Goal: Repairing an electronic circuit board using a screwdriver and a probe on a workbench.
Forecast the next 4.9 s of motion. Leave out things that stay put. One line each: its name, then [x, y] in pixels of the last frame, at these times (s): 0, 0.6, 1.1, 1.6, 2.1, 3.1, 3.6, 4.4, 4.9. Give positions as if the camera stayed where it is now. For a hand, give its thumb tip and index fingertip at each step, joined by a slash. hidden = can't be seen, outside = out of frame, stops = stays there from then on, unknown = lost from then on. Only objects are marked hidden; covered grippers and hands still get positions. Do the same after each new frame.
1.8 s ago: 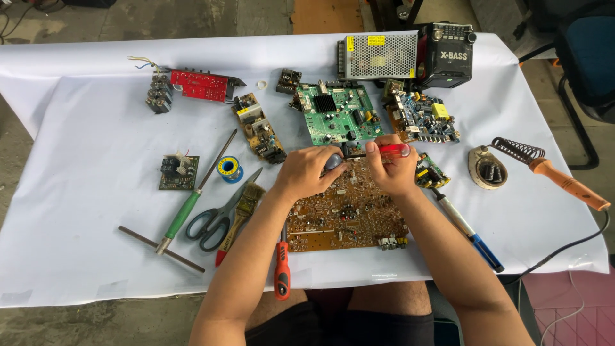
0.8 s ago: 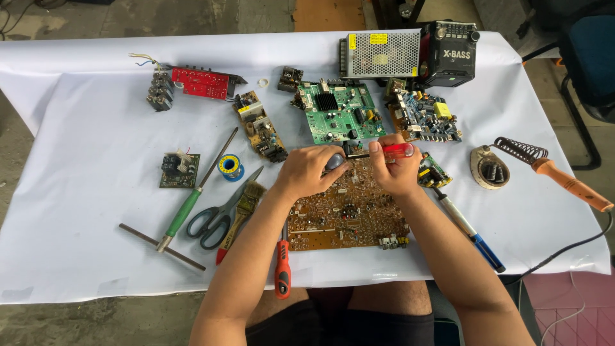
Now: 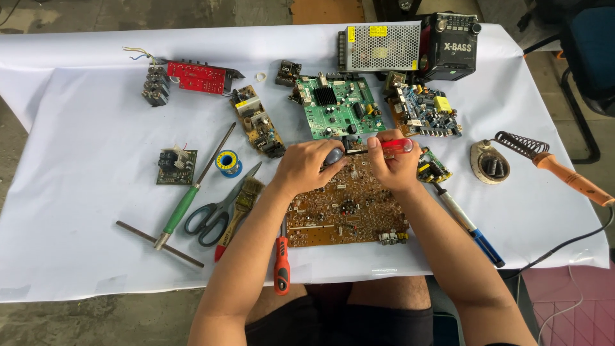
right hand: [374, 138]/[375, 145] [374, 137]/[375, 144] [375, 137]/[376, 144] [376, 137]/[377, 145] [373, 138]/[373, 146] [381, 136]/[381, 146] [381, 134]/[381, 144] [383, 132]/[383, 143] [387, 133]/[386, 145]

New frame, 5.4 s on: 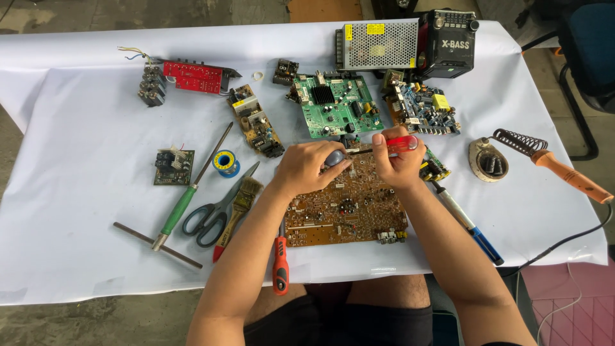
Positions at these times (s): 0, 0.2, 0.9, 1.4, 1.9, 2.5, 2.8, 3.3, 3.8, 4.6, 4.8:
screwdriver with translucent red handle: [390, 146] [390, 147] [391, 148] [390, 148] [389, 148] [389, 148] [389, 148] [388, 148] [390, 148] [384, 156] [381, 158]
left hand: [349, 162]/[346, 153] [343, 154]/[335, 149] [345, 158]/[335, 155] [343, 156]/[332, 155] [341, 153]/[330, 153] [342, 155]/[330, 156] stops
right hand: [381, 133]/[381, 143] [380, 133]/[381, 144] [381, 134]/[382, 145] [380, 136]/[380, 146] [379, 135]/[379, 146] [379, 135]/[379, 146] [379, 135]/[380, 146] [377, 135]/[378, 146] [380, 135]/[381, 146] [368, 146]/[372, 156] [364, 148]/[369, 156]

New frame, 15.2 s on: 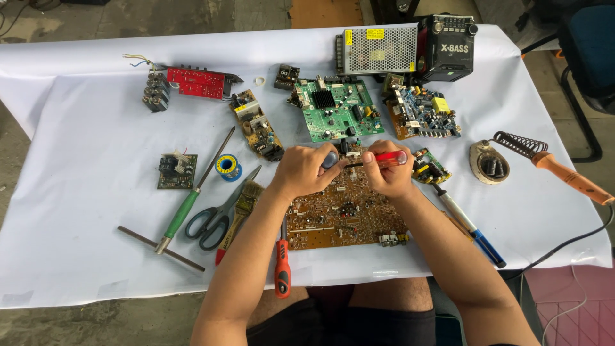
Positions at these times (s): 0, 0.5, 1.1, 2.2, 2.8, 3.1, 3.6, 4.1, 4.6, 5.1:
screwdriver with blue-gray handle: [329, 161] [329, 160] [329, 158] [329, 158] [329, 159] [329, 159] [329, 160] [337, 164] stops
left hand: [349, 165]/[335, 161] [348, 164]/[335, 162] [349, 163]/[336, 160] [349, 162]/[336, 159] [349, 163]/[336, 160] [348, 163]/[335, 160] [348, 162]/[337, 159] [351, 170]/[346, 165] [351, 171]/[348, 163] [354, 171]/[351, 163]
right hand: [366, 150]/[370, 160] [369, 144]/[371, 155] [369, 144]/[371, 155] [367, 144]/[371, 155] [368, 145]/[371, 155] [371, 144]/[373, 154] [375, 141]/[376, 152] [377, 140]/[379, 152] [377, 141]/[378, 152] [381, 147]/[380, 156]

